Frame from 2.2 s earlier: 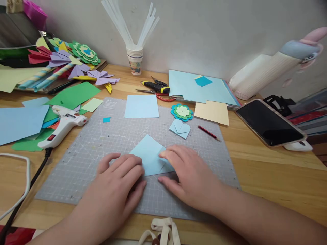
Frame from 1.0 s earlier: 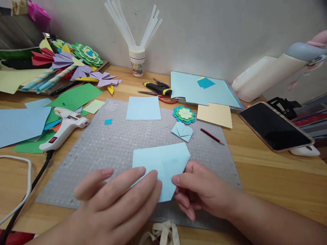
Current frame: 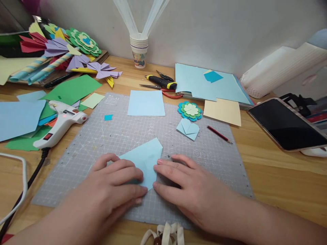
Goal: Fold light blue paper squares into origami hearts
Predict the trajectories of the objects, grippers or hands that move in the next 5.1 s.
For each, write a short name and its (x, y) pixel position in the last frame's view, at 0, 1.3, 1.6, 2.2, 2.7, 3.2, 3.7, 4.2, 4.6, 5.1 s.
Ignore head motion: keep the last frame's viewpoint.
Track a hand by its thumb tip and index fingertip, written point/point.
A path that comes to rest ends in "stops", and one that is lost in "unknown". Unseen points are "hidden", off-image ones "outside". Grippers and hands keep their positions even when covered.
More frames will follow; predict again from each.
light blue paper being folded: (142, 163) (145, 160) (145, 160) (146, 161) (147, 161) (143, 162) (143, 163) (151, 169) stops
left hand: (140, 189)/(150, 196) (141, 162)/(133, 167) (141, 163)/(132, 166) (142, 162)/(142, 164) (142, 163)/(143, 164) (129, 168)/(121, 155) (131, 184)/(143, 179) (141, 198)/(152, 184) (141, 192)/(151, 174) (139, 205)/(151, 193)
right hand: (171, 192)/(154, 188) (172, 199)/(152, 185) (171, 198)/(152, 185) (171, 199)/(157, 191) (166, 202)/(153, 188) (168, 202)/(154, 188) (165, 176)/(149, 158) (164, 170)/(166, 172) (163, 166)/(166, 171) (161, 166)/(162, 172)

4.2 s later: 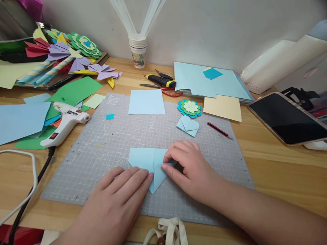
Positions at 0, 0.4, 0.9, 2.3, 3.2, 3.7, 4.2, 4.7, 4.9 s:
light blue paper being folded: (152, 165) (152, 165) (151, 164) (152, 163) (152, 163) (152, 163) (152, 164) (157, 156) (148, 139)
left hand: (143, 192)/(154, 179) (143, 187)/(152, 170) (141, 198)/(153, 188) (135, 194)/(152, 188) (139, 194)/(150, 190) (139, 192)/(151, 191) (150, 192)/(158, 174) (139, 167)/(139, 168) (156, 163)/(151, 169)
right hand: (164, 165)/(167, 167) (164, 162)/(167, 167) (162, 162)/(163, 167) (162, 185)/(158, 181) (168, 199)/(157, 183) (184, 167)/(179, 171) (161, 182)/(163, 176) (189, 183)/(178, 179) (173, 179)/(167, 176)

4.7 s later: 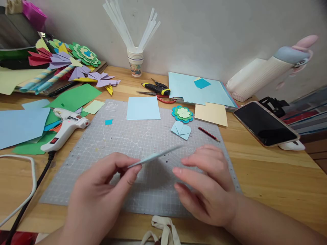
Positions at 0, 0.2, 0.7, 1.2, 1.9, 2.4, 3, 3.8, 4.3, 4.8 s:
light blue paper being folded: (153, 157) (146, 142) (158, 158) (154, 171) (154, 169) (152, 166) (152, 168) (152, 167) (152, 167) (155, 167)
left hand: (138, 167)/(137, 169) (153, 163)/(149, 169) (140, 173)/(145, 164) (147, 189)/(153, 182) (142, 181)/(147, 178) (143, 175)/(140, 180) (144, 174)/(139, 177) (146, 168)/(137, 176) (142, 171)/(156, 165) (136, 170)/(156, 165)
right hand: (181, 179)/(171, 175) (168, 177)/(162, 174) (170, 168)/(166, 171) (167, 184)/(159, 183) (167, 179)/(161, 180) (167, 174)/(165, 177) (165, 169)/(168, 177) (164, 164)/(168, 173) (164, 165)/(168, 172) (157, 189)/(153, 181)

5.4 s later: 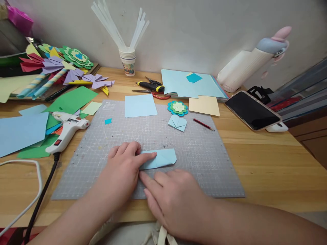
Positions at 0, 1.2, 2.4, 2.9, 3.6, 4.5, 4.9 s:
light blue paper being folded: (155, 159) (161, 156) (156, 152) (156, 150) (156, 150) (162, 155) (157, 147)
left hand: (135, 161)/(155, 157) (158, 163)/(155, 165) (155, 139)/(152, 143) (157, 139)/(150, 146) (158, 139)/(152, 147) (161, 143)/(154, 152) (157, 135)/(152, 139)
right hand: (145, 193)/(142, 175) (169, 162)/(173, 166) (157, 145)/(155, 149) (158, 145)/(161, 152) (159, 142)/(162, 153) (164, 140)/(177, 153) (165, 139)/(168, 147)

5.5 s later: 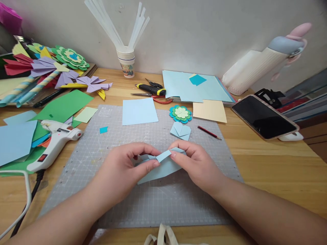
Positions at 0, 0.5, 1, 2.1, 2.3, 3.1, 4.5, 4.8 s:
light blue paper being folded: (159, 167) (158, 170) (158, 172) (158, 176) (156, 179) (165, 160) (177, 162) (176, 162)
left hand: (162, 161)/(160, 158) (160, 160)/(155, 164) (159, 162)/(155, 169) (161, 168)/(150, 176) (160, 161)/(154, 176) (160, 156)/(152, 165) (165, 164)/(161, 161) (165, 165)/(159, 164)
right hand: (169, 152)/(173, 162) (165, 161)/(170, 170) (165, 163)/(169, 174) (163, 165)/(168, 175) (164, 163)/(171, 172) (169, 151)/(172, 156) (165, 156)/(169, 155) (164, 157)/(170, 157)

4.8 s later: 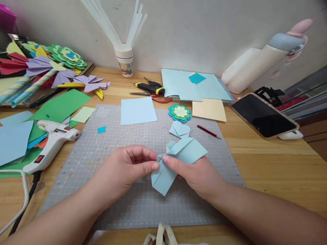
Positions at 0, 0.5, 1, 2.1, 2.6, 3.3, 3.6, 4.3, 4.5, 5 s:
left hand: (163, 165)/(158, 164) (161, 159)/(160, 161) (164, 162)/(160, 170) (166, 162)/(158, 167) (162, 159)/(159, 171) (159, 166)/(156, 174) (158, 165)/(156, 173) (160, 156)/(159, 167) (162, 159)/(162, 164) (163, 165)/(161, 168)
right hand: (163, 157)/(168, 157) (164, 158)/(165, 152) (164, 159)/(167, 154) (164, 162)/(170, 164) (164, 163)/(164, 164) (160, 168)/(161, 173) (161, 167)/(159, 170) (162, 163)/(161, 168) (163, 162)/(161, 165) (162, 165)/(161, 168)

